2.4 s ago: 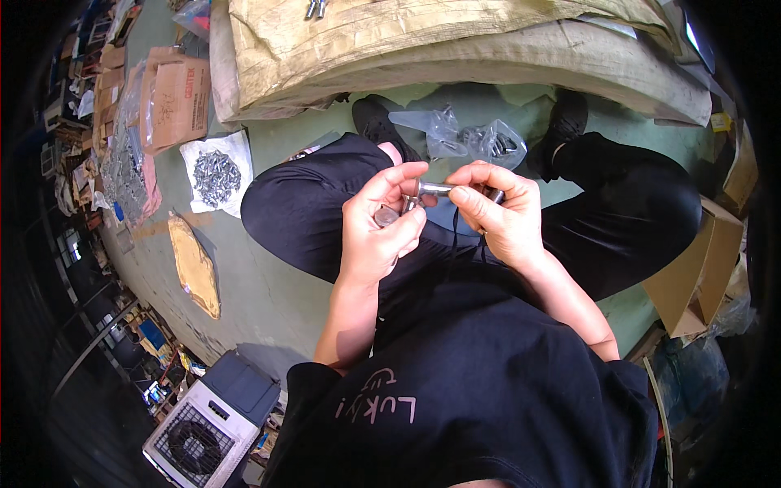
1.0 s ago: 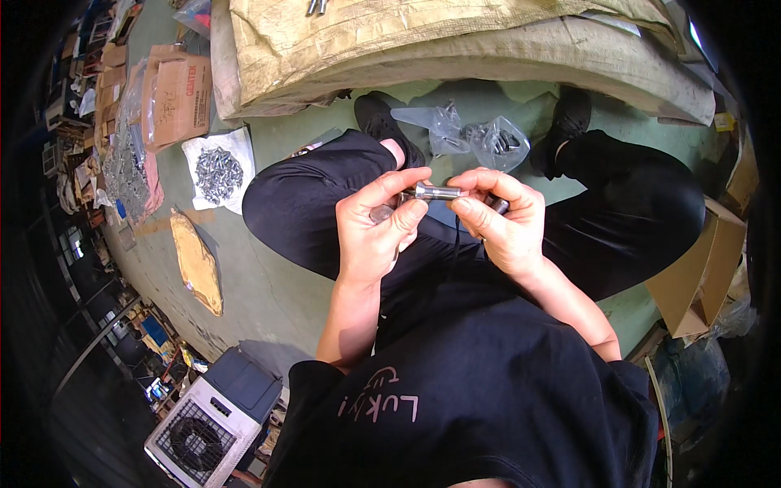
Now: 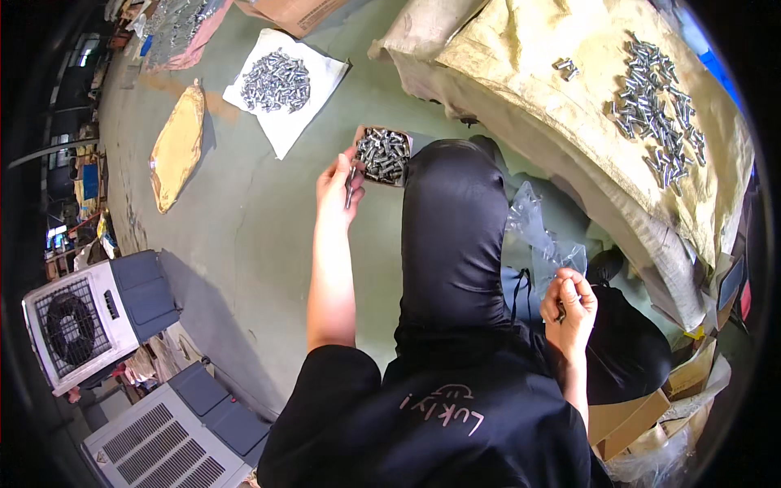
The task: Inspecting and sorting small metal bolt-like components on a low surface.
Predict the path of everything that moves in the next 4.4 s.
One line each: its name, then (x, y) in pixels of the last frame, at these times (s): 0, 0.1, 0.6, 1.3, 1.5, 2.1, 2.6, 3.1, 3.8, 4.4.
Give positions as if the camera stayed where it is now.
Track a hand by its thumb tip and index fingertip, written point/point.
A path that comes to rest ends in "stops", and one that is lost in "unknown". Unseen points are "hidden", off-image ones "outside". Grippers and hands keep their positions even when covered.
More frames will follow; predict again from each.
small bunch of silver bolts: (350, 184) (369, 214) (525, 312) (545, 328) (541, 328) (540, 328) (541, 332) (540, 330) hidden hidden
handful of metal bolts: (560, 311) (552, 315) hidden hidden hidden hidden hidden hidden (560, 354) (560, 348)
left hand: (341, 156)/(354, 155) (378, 188)/(393, 159) (536, 337)/(590, 262) (546, 361)/(603, 288) (545, 359)/(599, 287) (544, 349)/(599, 294) (543, 352)/(601, 298) (546, 353)/(601, 295) (541, 347)/(592, 291) (531, 337)/(590, 292)
right hand: (569, 281)/(563, 270) (560, 289)/(549, 278) (594, 359)/(582, 349) (535, 416)/(546, 400) (537, 418)/(546, 402) (538, 418)/(547, 402) (538, 418)/(547, 402) (541, 419)/(544, 401) (538, 356)/(542, 346) (536, 352)/(538, 351)

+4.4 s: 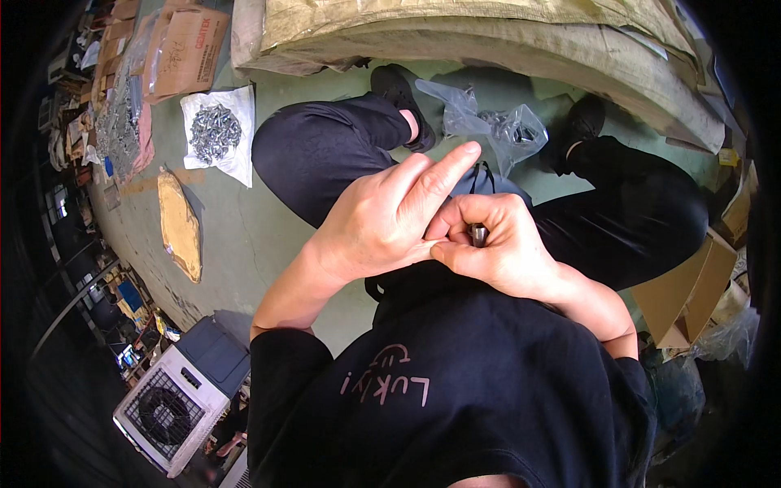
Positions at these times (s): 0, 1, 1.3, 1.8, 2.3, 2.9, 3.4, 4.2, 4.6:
silver flat-headed bolt: hidden hidden hidden (416, 172) (429, 166) (459, 157) (462, 160) (460, 159) (452, 163)
small bunch of silver bolts: hidden hidden hidden (395, 205) (421, 204) (410, 186) (400, 175) (396, 179) (391, 183)
handful of metal bolts: (478, 233) (474, 225) (471, 233) (511, 182) (480, 188) (512, 178) (518, 185) (517, 184) (510, 185)
left hand: (444, 234)/(460, 147) (463, 250)/(475, 153) (455, 240)/(477, 158) (403, 138)/(442, 132) (402, 131)/(437, 119) (398, 126)/(421, 117) (437, 164)/(443, 139) (436, 166)/(439, 141) (431, 171)/(433, 150)
right hand: (440, 250)/(442, 249) (440, 255)/(446, 251) (441, 255)/(458, 250) (478, 172)/(470, 174) (432, 193)/(455, 170) (472, 167)/(468, 153) (469, 176)/(474, 153) (472, 175)/(471, 151) (464, 178)/(464, 154)

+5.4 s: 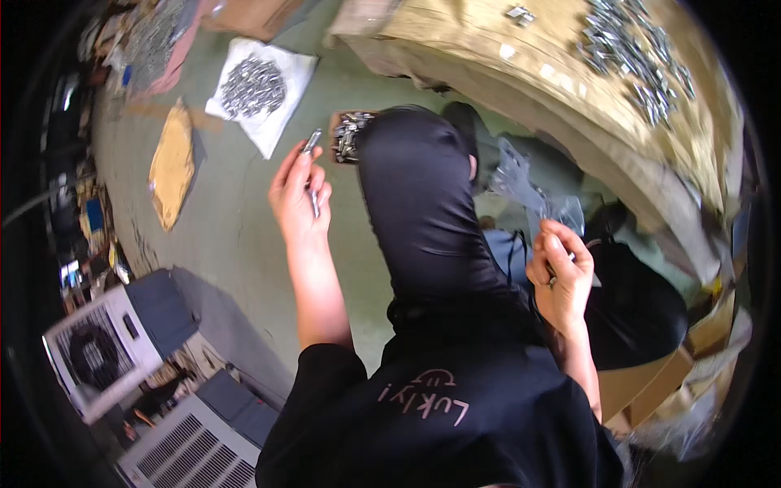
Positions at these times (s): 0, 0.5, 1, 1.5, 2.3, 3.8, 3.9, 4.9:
silver flat-headed bolt: hidden hidden (505, 236) (548, 227) (546, 228) (545, 233) stops
small bunch of silver bolts: (315, 201) (316, 188) hidden hidden (502, 227) (495, 231) stops
handful of metal bolts: (553, 273) (541, 268) (534, 266) (576, 258) (579, 261) (581, 268) stops
left hand: (306, 153)/(310, 143) (299, 163)/(311, 156) (496, 168)/(517, 161) (522, 201)/(532, 196) (534, 228)/(541, 200) (532, 234)/(532, 207) (532, 235)/(534, 205) (529, 228)/(530, 217)
right hand: (550, 237)/(544, 221) (540, 230)/(535, 219) (495, 263)/(515, 240) (555, 247)/(558, 231) (554, 244)/(556, 227) (554, 251)/(560, 234) stops

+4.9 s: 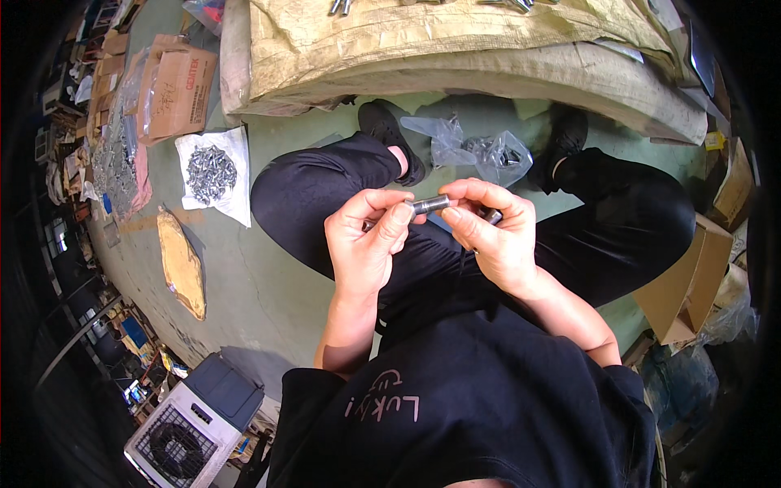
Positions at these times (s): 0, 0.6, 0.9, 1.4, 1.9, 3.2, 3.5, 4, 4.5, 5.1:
silver flat-headed bolt: (428, 205) (431, 204) (428, 205) (428, 206) (433, 203) (435, 218) (431, 215) (422, 219) (461, 221) (443, 204)
small bunch of silver bolts: (370, 224) (377, 223) (372, 233) (377, 235) (382, 234) (397, 238) (394, 231) hidden hidden (377, 216)
handful of metal bolts: (491, 216) (489, 212) (489, 213) (490, 218) (483, 221) (468, 235) (472, 233) (478, 226) (483, 227) (481, 209)
left hand: (404, 206)/(407, 193) (405, 206)/(410, 206) (420, 220)/(404, 198) (415, 221)/(398, 190) (423, 226)/(404, 187) (443, 226)/(428, 198) (425, 222)/(432, 203) (388, 195)/(415, 211) (396, 189)/(416, 170) (398, 197)/(402, 186)
right hand: (448, 214)/(446, 191) (452, 205)/(444, 187) (451, 207)/(443, 185) (449, 216)/(445, 193) (457, 199)/(443, 190) (453, 201)/(436, 210) (453, 203)/(437, 203) (442, 223)/(437, 214) (472, 193)/(457, 197) (466, 189)/(457, 184)

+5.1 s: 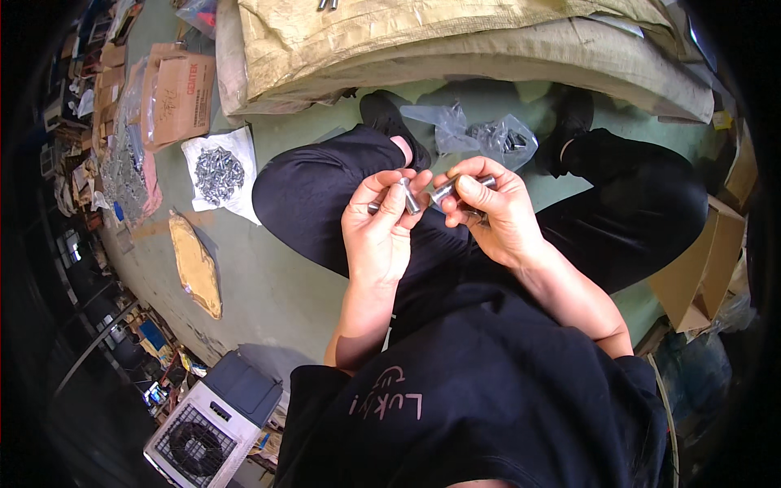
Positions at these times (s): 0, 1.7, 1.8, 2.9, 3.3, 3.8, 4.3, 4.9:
silver flat-headed bolt: (442, 192) (469, 194) (470, 192) (456, 207) (457, 206) (449, 201) (477, 177) (440, 179)
silver flat-headed bolt: (409, 198) (255, 215) (266, 208) hidden hidden hidden hidden hidden
small bunch of silver bolts: (375, 207) (257, 233) (268, 225) (386, 189) (409, 192) (399, 191) (289, 189) hidden
handful of metal bolts: (481, 195) (489, 216) (491, 213) (483, 221) (490, 222) (481, 218) (494, 199) (479, 180)
left hand: (395, 187)/(399, 176) (239, 219)/(240, 216) (250, 213)/(251, 210) (367, 183)/(389, 160) (394, 185)/(404, 157) (372, 182)/(395, 157) (281, 186)/(277, 186) (426, 200)/(414, 165)
right hand: (464, 176)/(455, 170) (482, 175)/(467, 176) (483, 173)/(468, 174) (478, 181)/(462, 188) (482, 184)/(469, 188) (472, 179)/(458, 185) (488, 160)/(478, 161) (460, 178)/(455, 165)

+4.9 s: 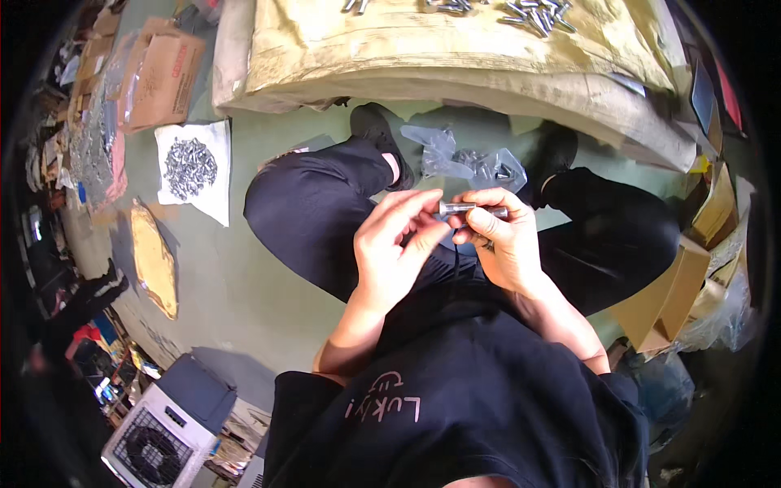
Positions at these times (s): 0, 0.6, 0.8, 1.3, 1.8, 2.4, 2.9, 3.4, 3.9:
silver flat-headed bolt: (455, 209) (466, 217) (459, 217) (460, 220) (458, 220) (457, 217) (449, 223) (446, 221) hidden
handful of metal bolts: (492, 215) (504, 226) (499, 229) (498, 232) (499, 233) (497, 231) (496, 244) (477, 239) (549, 207)
left hand: (440, 227)/(434, 193) (446, 217)/(448, 192) (438, 210)/(447, 193) (435, 217)/(445, 197) (438, 219)/(441, 186) (432, 223)/(427, 180) (427, 212)/(434, 175) (429, 209)/(436, 169) (491, 172)/(469, 141)
right hand: (475, 211)/(471, 197) (476, 231)/(476, 211) (467, 238)/(470, 221) (465, 238)/(470, 220) (465, 240)/(471, 215) (466, 233)/(469, 212) (462, 246)/(471, 232) (485, 195)/(456, 202) (557, 176)/(541, 177)

